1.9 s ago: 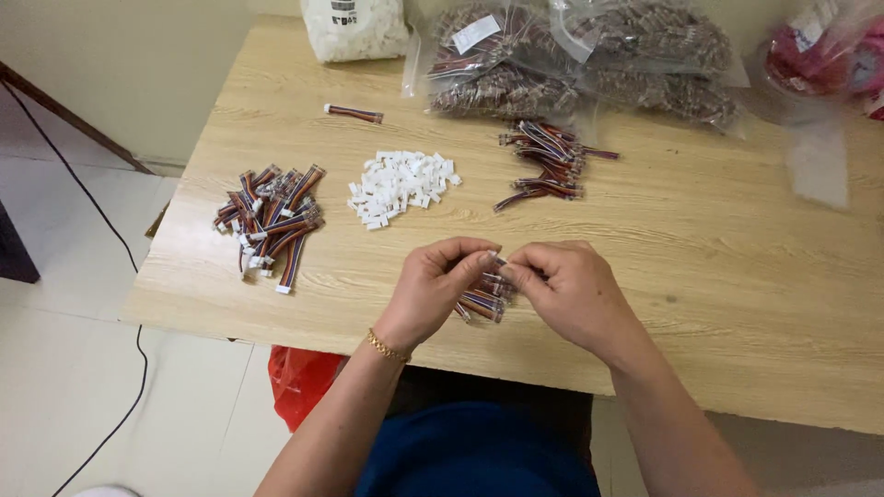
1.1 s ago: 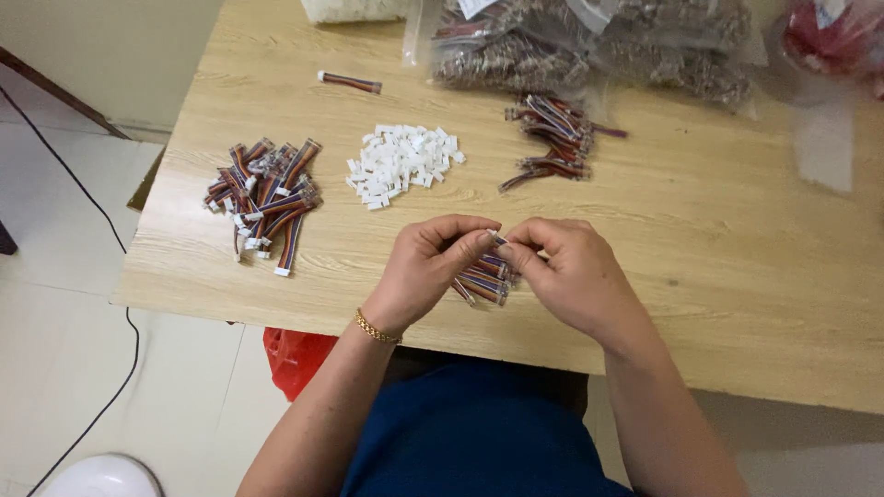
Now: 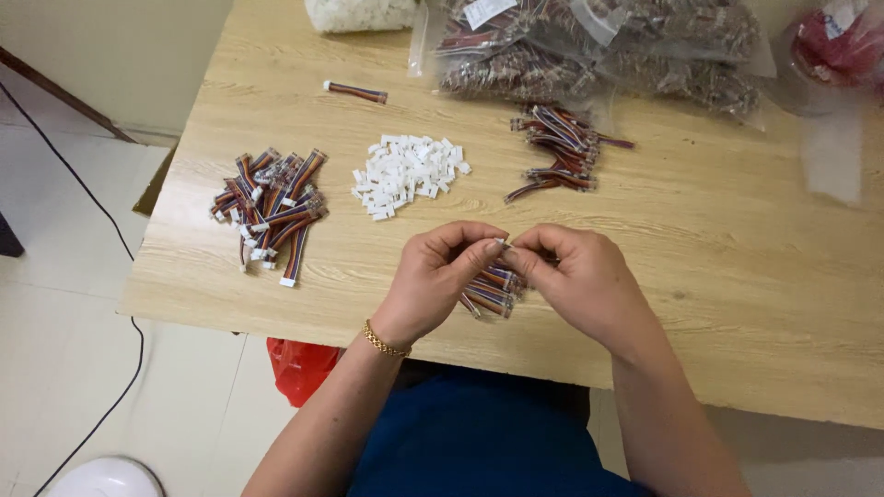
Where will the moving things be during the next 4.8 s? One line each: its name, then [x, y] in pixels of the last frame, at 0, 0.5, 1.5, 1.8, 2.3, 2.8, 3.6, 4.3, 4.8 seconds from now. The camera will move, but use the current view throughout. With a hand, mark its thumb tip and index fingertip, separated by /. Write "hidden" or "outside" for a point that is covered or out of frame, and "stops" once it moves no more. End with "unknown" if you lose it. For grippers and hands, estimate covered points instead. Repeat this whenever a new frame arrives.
multicolored ribbon cable with white plug: [508, 246] [507, 254] [501, 240] [502, 240] [510, 246] [520, 251] [511, 232] [490, 228] [486, 219]
left hand: [499, 244]/[505, 236] [500, 252]/[507, 247] [482, 231]/[489, 227] [486, 233]/[491, 226] [492, 240]/[500, 232] [491, 239]/[499, 229] [479, 246]/[484, 247] [446, 225]/[455, 229] [499, 242]/[501, 236]
right hand: [514, 255]/[510, 262] [513, 259]/[515, 270] [508, 239]/[504, 245] [510, 235]/[504, 243] [506, 242]/[504, 251] [505, 258]/[505, 263] [517, 244]/[513, 248] [529, 244]/[522, 218] [519, 248]/[520, 224]

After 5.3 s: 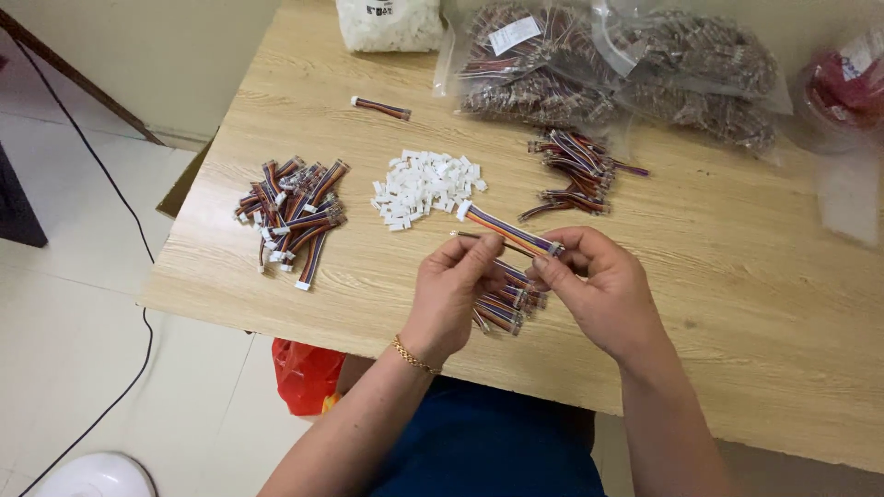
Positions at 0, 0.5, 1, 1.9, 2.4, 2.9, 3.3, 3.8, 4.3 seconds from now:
multicolored ribbon cable with white plug: [508, 232] [508, 233] [509, 246] [519, 266] [516, 260] stops
left hand: [494, 239]/[495, 251] [484, 235]/[486, 242] [502, 256]/[504, 251] [485, 247]/[494, 242] stops
right hand: [537, 262]/[539, 241] [535, 246]/[532, 230] [514, 261]/[511, 268] [504, 276]/[510, 277] [519, 271]/[528, 281] [514, 271]/[524, 281] [518, 272]/[524, 281] [515, 271]/[520, 280] [513, 268]/[521, 273]

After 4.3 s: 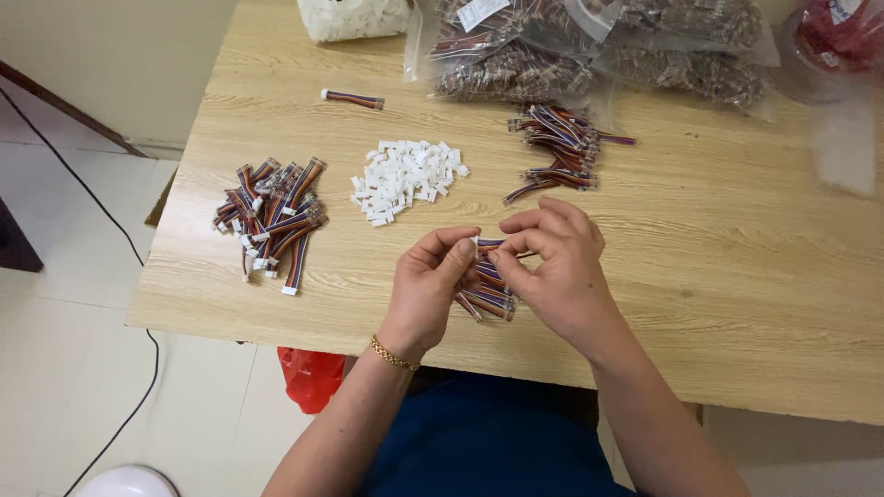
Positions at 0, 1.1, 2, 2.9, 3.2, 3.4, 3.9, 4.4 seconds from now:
multicolored ribbon cable with white plug: [497, 244] [522, 228] [530, 232] [541, 246] [503, 236] [483, 246] [486, 241] hidden
multicolored ribbon cable: hidden hidden hidden hidden hidden hidden [570, 166] [521, 215]
left hand: [470, 242]/[476, 233] [472, 239]/[477, 228] [480, 250]/[483, 235] [481, 244]/[486, 234] [460, 239]/[462, 228] [448, 251]/[450, 241] [458, 243]/[460, 227] [524, 225]/[515, 185]
right hand: [496, 256]/[504, 261] [507, 246]/[506, 254] [501, 253]/[504, 257] [487, 255]/[487, 265] [496, 260]/[497, 260] [581, 215]/[586, 204] [578, 194]/[592, 191] [544, 222]/[549, 214]

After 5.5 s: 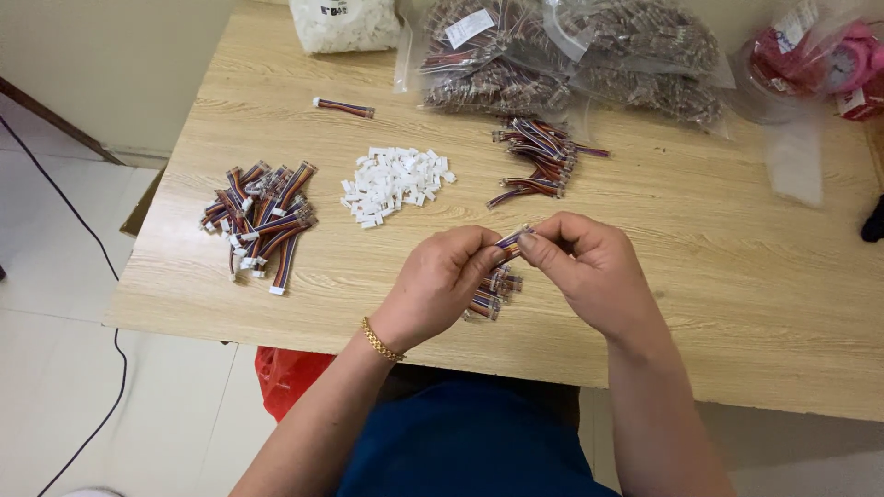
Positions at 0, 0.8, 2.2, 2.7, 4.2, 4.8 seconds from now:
multicolored ribbon cable: [508, 243] [529, 245] [488, 283] [477, 279] [486, 257] [490, 267]
left hand: [498, 251]/[507, 256] [488, 267]/[497, 275] [481, 285]/[480, 287] [472, 278]/[465, 281] [428, 229]/[427, 222] [465, 266]/[479, 244]
right hand: [521, 240]/[523, 249] [568, 224]/[567, 233] [495, 287]/[494, 295] [480, 287]/[480, 295] [481, 254]/[480, 265] [484, 271]/[482, 282]

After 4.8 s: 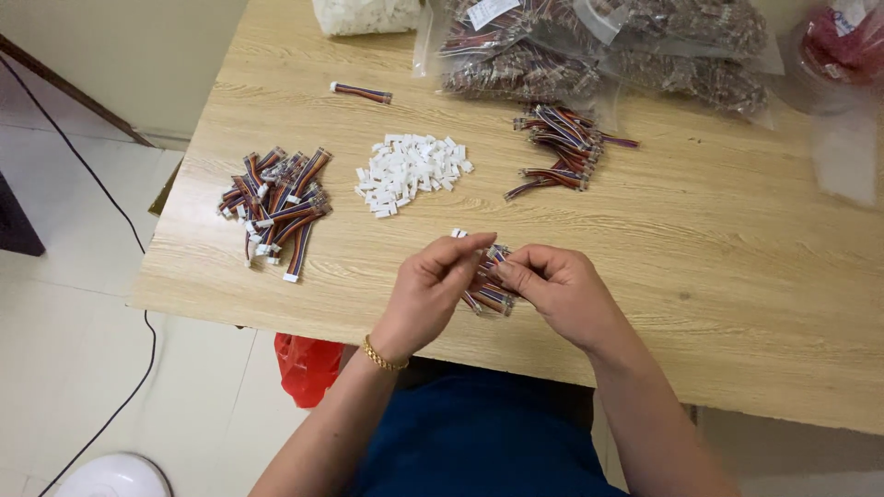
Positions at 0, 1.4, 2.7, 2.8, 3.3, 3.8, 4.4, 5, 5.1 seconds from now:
multicolored ribbon cable: [503, 261] [518, 289] [502, 278] stops
small white connector housing: hidden [476, 253] [484, 269] stops
left hand: [476, 258]/[492, 237] [476, 260]/[478, 236] [476, 263]/[490, 249] stops
right hand: [497, 264]/[494, 276] [506, 272]/[505, 288] [503, 282]/[501, 292] [502, 279]/[500, 289] [500, 279]/[500, 292] stops

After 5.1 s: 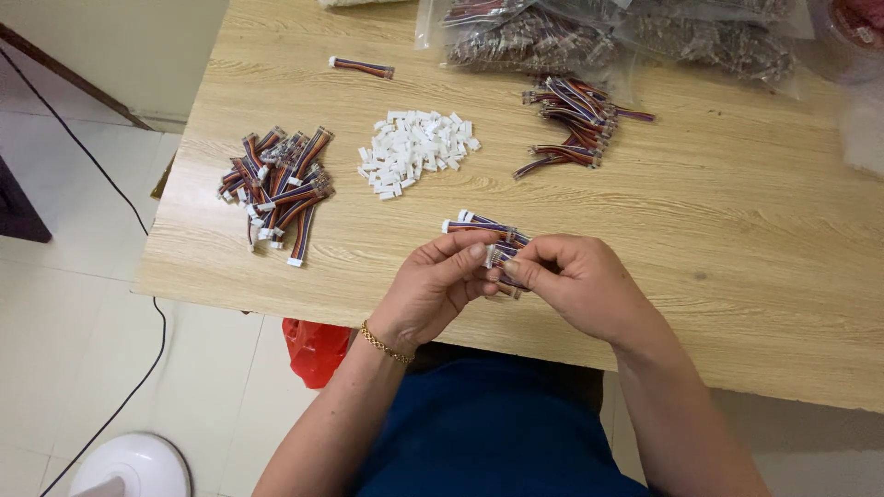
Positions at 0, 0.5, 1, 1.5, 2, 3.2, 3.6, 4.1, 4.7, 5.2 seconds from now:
right hand: [514, 269]/[514, 282] [510, 271]/[512, 283] [507, 264]/[513, 281] [508, 264]/[517, 282] [507, 266]/[516, 284] [509, 261]/[511, 277] [513, 253]/[512, 259] [511, 256]/[515, 267] stops

